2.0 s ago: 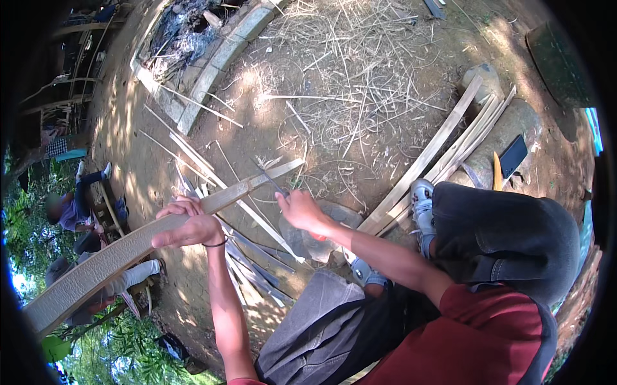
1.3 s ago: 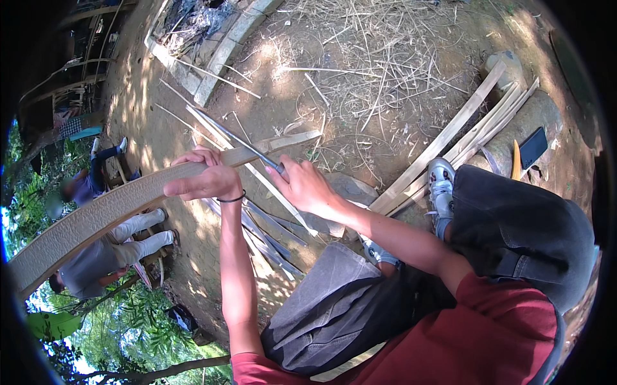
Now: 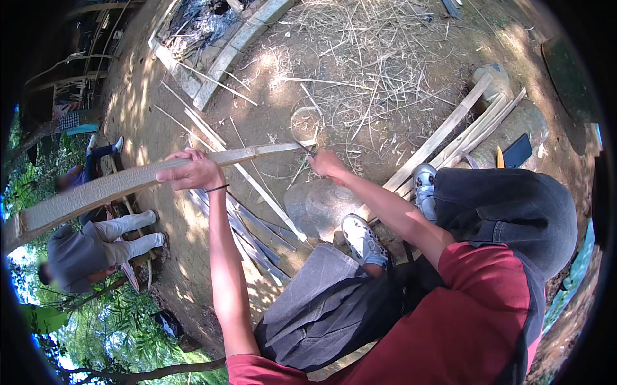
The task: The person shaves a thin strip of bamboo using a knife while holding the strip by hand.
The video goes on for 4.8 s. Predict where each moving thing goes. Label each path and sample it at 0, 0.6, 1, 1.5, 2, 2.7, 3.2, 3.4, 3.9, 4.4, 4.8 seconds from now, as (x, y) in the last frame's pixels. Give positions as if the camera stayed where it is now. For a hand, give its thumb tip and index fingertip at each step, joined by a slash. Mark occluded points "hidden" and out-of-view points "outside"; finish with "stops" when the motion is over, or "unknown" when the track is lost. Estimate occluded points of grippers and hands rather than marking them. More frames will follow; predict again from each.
long wide bamboo strip: (188, 165) (189, 147) (193, 149) (185, 162) (185, 170) (189, 164) (189, 177) (188, 180) (193, 174) stops
knife with orange handle: (309, 152) (312, 146) (322, 151) (322, 154) (316, 154) (313, 161) (322, 156) (313, 163) (325, 157) stops
left hand: (158, 179)/(186, 156) (163, 159)/(193, 138) (161, 162)/(191, 140) (154, 181)/(184, 157) (158, 186)/(184, 161) (159, 183)/(188, 157) (156, 200)/(181, 172) (155, 203)/(182, 178) (160, 194)/(187, 167) (160, 200)/(185, 174) (162, 202)/(188, 174)
right hand: (311, 157)/(321, 165) (310, 153)/(315, 168) (324, 158)/(333, 162) (323, 164)/(332, 165) (315, 157)/(323, 167) (318, 170)/(326, 174) (323, 167)/(332, 170) (317, 172)/(323, 174) (324, 162)/(331, 167) (319, 161)/(328, 170) (320, 163)/(327, 171)

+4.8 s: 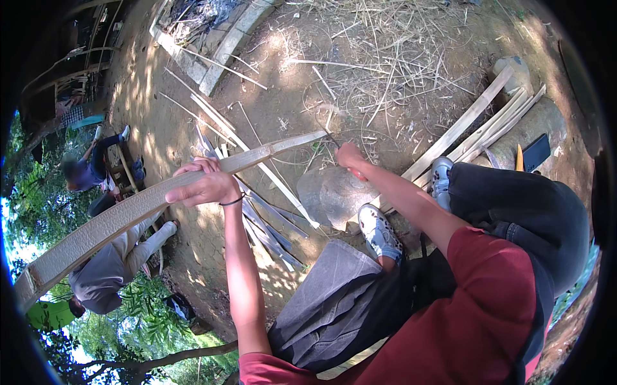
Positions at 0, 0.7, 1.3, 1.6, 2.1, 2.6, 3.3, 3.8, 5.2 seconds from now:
long wide bamboo strip: (199, 174) (199, 179) (198, 171) (188, 162) (172, 165) (111, 151) (177, 158) (185, 166) (136, 215)
knife with orange handle: (335, 143) (329, 151) (341, 146) (288, 145) (275, 161) (258, 138) (295, 145) (308, 152) (284, 157)
left hand: (167, 205)/(194, 170) (170, 211)/(195, 174) (164, 199)/(191, 168) (155, 184)/(183, 155) (153, 189)/(185, 152) (152, 157)/(199, 127) (164, 178)/(205, 138) (169, 192)/(208, 148) (77, 273)/(91, 219)
right hand: (334, 150)/(342, 159) (332, 158)/(341, 163) (340, 152)/(348, 160) (288, 155)/(304, 172) (275, 169)/(292, 181) (267, 155)/(281, 170) (297, 158)/(306, 169) (306, 159)/(320, 179) (284, 169)/(303, 188)

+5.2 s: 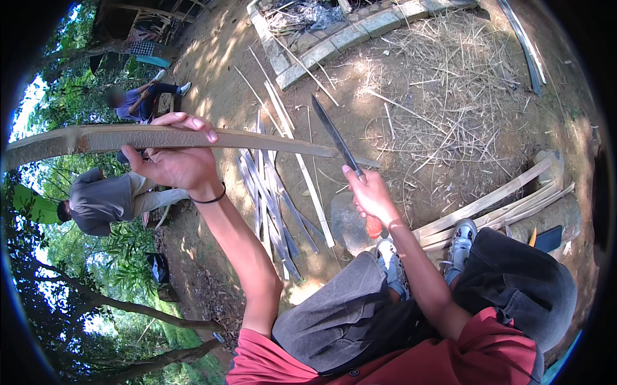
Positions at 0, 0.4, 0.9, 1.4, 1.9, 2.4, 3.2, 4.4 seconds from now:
long wide bamboo strip: (220, 138) (235, 131) (261, 140) (260, 155) (260, 162) (268, 156) (251, 163) (253, 169)
knife with orange handle: (350, 160) (303, 169) (320, 171) (325, 176) (327, 172) (351, 173) (316, 176) (349, 173)
left hand: (121, 158)/(176, 116) (127, 147)/(182, 102) (130, 161)/(197, 97) (128, 184)/(181, 125) (126, 196)/(176, 136) (129, 189)/(182, 127) (121, 203)/(168, 143) (129, 207)/(178, 147)
right hand: (347, 169)/(355, 192) (307, 185)/(319, 198) (324, 186)/(332, 198) (330, 190)/(338, 201) (331, 186)/(338, 198) (350, 186)/(355, 201) (319, 190)/(329, 199) (347, 181)/(357, 197)

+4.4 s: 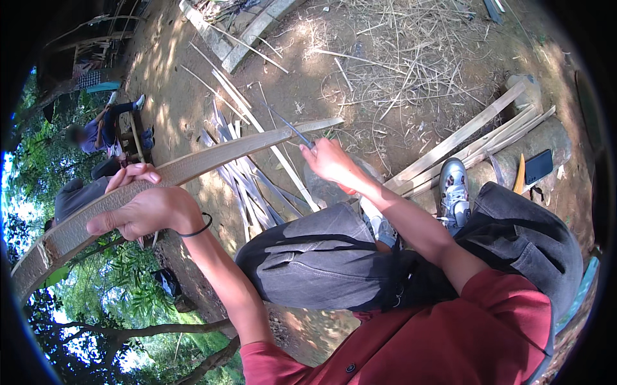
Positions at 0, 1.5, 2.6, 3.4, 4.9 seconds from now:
knife with orange handle: (302, 138) (298, 137) (268, 145) (293, 138) (277, 142)
left hand: (94, 241)/(121, 170) (90, 230)/(121, 170) (88, 227)/(124, 169) (83, 219)/(118, 162) (83, 222)/(119, 162)
right hand: (302, 146)/(317, 159) (300, 147)/(311, 156) (283, 151)/(297, 161) (295, 150)/(307, 163) (284, 150)/(296, 160)

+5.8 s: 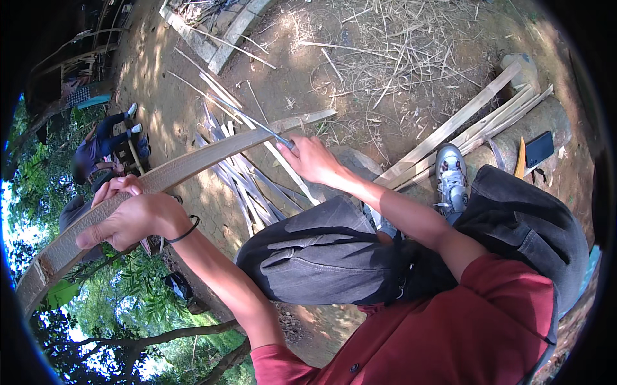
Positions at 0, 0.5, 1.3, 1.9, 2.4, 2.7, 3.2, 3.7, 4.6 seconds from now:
knife with orange handle: (276, 136) (278, 135) (306, 132) (306, 120) (310, 124) (305, 128) (300, 127) (310, 132) (306, 127)
left hand: (81, 249)/(109, 182) (77, 243)/(106, 179) (83, 244)/(107, 195) (84, 246)/(106, 193) (86, 244)/(109, 190) (83, 246)/(111, 189) (85, 251)/(109, 188) (80, 248)/(106, 183) (74, 241)/(106, 177)
right hand: (290, 142)/(303, 157) (288, 141)/(300, 150) (305, 143)/(318, 156) (308, 128)/(318, 137) (311, 133)/(324, 146) (308, 136)/(318, 146) (305, 136)/(316, 147) (326, 138)/(335, 144) (313, 136)/(323, 145)

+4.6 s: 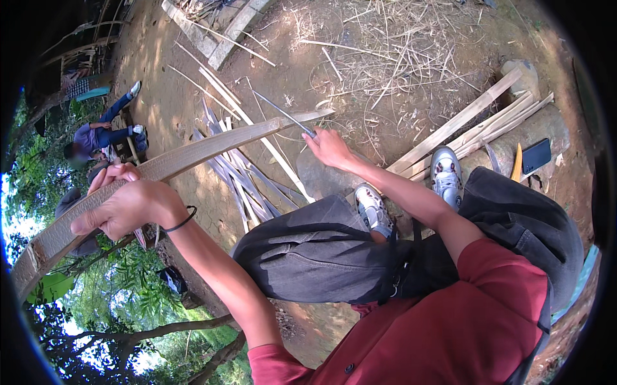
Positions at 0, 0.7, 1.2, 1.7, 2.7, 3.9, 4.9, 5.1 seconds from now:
knife with orange handle: (303, 127) (345, 124) (334, 128) (333, 127) (321, 127) (338, 122) (338, 123) (332, 126)
left hand: (73, 237)/(105, 174) (74, 227)/(107, 163) (72, 232)/(104, 170) (69, 234)/(102, 164) (74, 233)/(93, 182) (74, 230)/(106, 167) (78, 232)/(112, 170) (77, 235)/(111, 173)
right hand: (309, 136)/(318, 145) (337, 132)/(346, 141) (334, 134)/(342, 141) (334, 134)/(341, 138) (328, 138)/(335, 141) (338, 130)/(347, 137) stops

